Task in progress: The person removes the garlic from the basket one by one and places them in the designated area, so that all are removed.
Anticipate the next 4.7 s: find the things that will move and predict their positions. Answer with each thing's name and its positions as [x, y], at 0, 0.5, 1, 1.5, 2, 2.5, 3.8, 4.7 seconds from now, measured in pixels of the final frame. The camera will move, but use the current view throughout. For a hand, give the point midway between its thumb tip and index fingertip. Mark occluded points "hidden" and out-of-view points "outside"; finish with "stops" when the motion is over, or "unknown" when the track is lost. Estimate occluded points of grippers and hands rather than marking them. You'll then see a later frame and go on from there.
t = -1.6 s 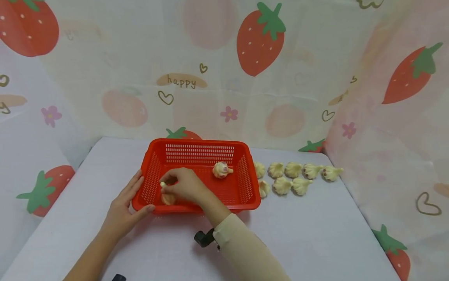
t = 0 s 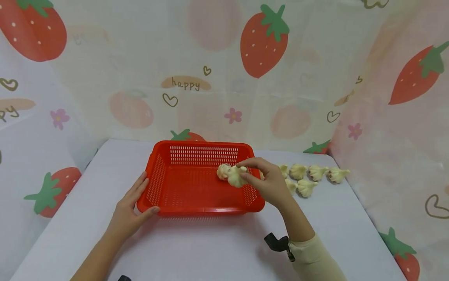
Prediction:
white garlic bulb: [237, 176] [266, 178] [293, 179] [312, 179] [326, 178] [330, 183] [323, 188] [323, 189]
right hand: [236, 168] [265, 172] [293, 174] [311, 174] [324, 172] [327, 176] [320, 180] [327, 173]

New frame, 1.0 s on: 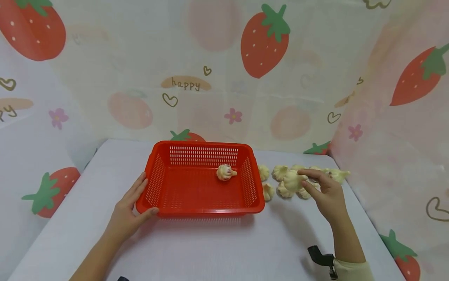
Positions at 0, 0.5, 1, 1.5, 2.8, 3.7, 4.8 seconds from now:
white garlic bulb: [293, 180] [312, 180] [326, 180] [330, 184] [323, 190] stops
right hand: [293, 175] [312, 175] [325, 173] [327, 177] [321, 181] [327, 174] [282, 132]

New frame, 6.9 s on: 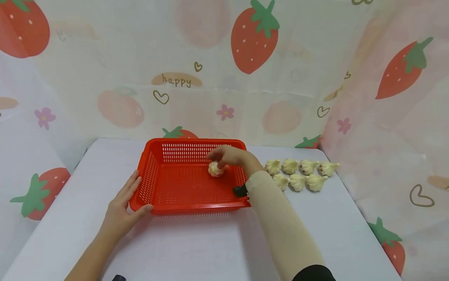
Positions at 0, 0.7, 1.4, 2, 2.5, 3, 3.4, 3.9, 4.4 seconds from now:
white garlic bulb with purple streaks: [216, 169] [200, 173] [201, 173] [201, 172] [195, 171] [199, 162] [204, 158] [217, 157] [240, 154]
right hand: [210, 161] [199, 162] [205, 168] [207, 169] [201, 163] [203, 153] [209, 148] [222, 147] [246, 147]

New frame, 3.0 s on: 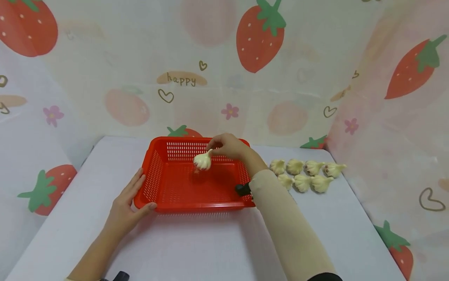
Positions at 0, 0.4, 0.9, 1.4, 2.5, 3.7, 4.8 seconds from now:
white garlic bulb with purple streaks: [203, 162] [208, 157] [221, 156] [244, 154] [303, 161] [342, 171] [339, 184]
right hand: [207, 152] [213, 148] [226, 146] [250, 147] [309, 158] [345, 167] [340, 179]

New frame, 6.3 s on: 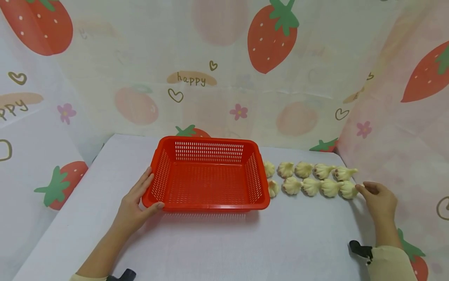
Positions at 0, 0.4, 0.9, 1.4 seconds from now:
right hand: [348, 181] [352, 177] [352, 175] [339, 177]

